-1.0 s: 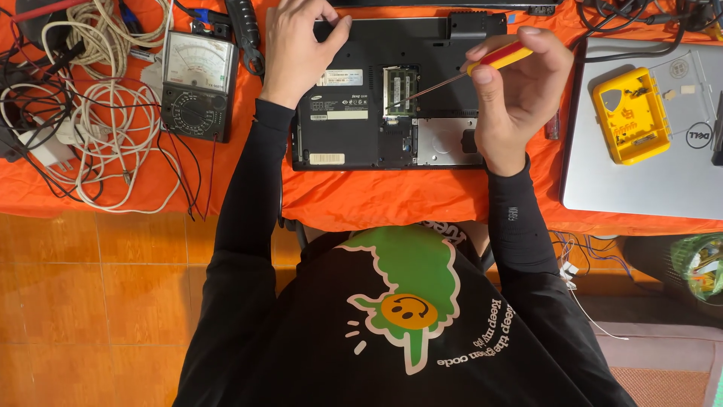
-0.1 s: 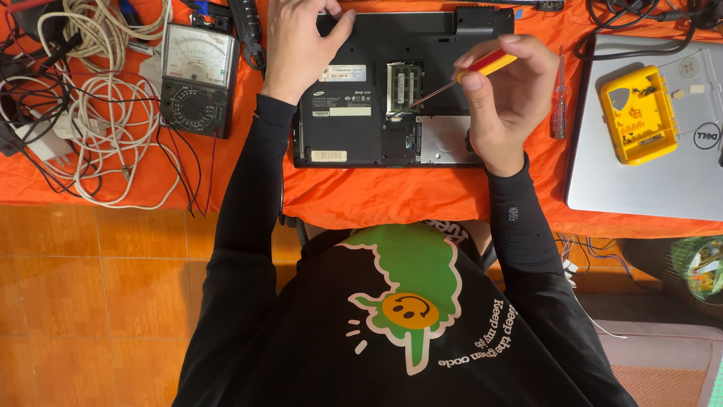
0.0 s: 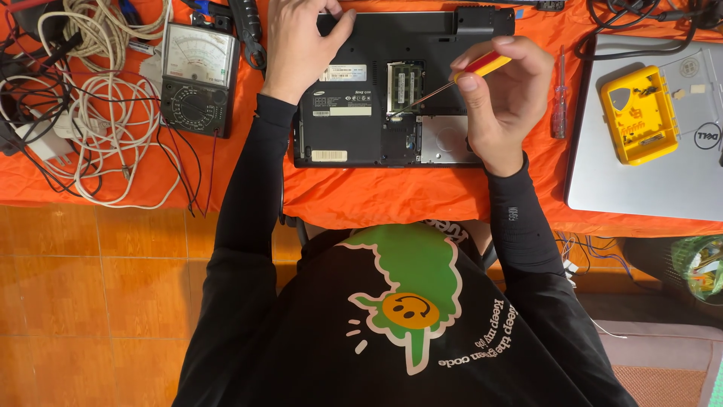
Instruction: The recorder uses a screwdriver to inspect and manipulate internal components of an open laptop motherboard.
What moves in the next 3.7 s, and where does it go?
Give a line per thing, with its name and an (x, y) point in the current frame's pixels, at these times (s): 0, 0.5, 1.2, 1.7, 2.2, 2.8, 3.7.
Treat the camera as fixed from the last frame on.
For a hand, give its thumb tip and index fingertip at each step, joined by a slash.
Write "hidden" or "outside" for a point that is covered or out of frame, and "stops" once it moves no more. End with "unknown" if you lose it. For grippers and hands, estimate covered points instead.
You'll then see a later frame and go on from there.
red and yellow screwdriver: (458, 79) (456, 81) (412, 102) (382, 99) hidden hidden hidden
left hand: (348, 15)/(335, 22) (353, 14)/(336, 20) (357, 13)/(340, 19) (355, 17)/(340, 22) (349, 6)/(335, 12) outside outside
right hand: (462, 75)/(499, 50) (459, 80)/(491, 58) (406, 112)/(403, 89) (376, 130)/(354, 102) (385, 134)/(354, 116) (414, 97)/(351, 67) (400, 150)/(364, 121)

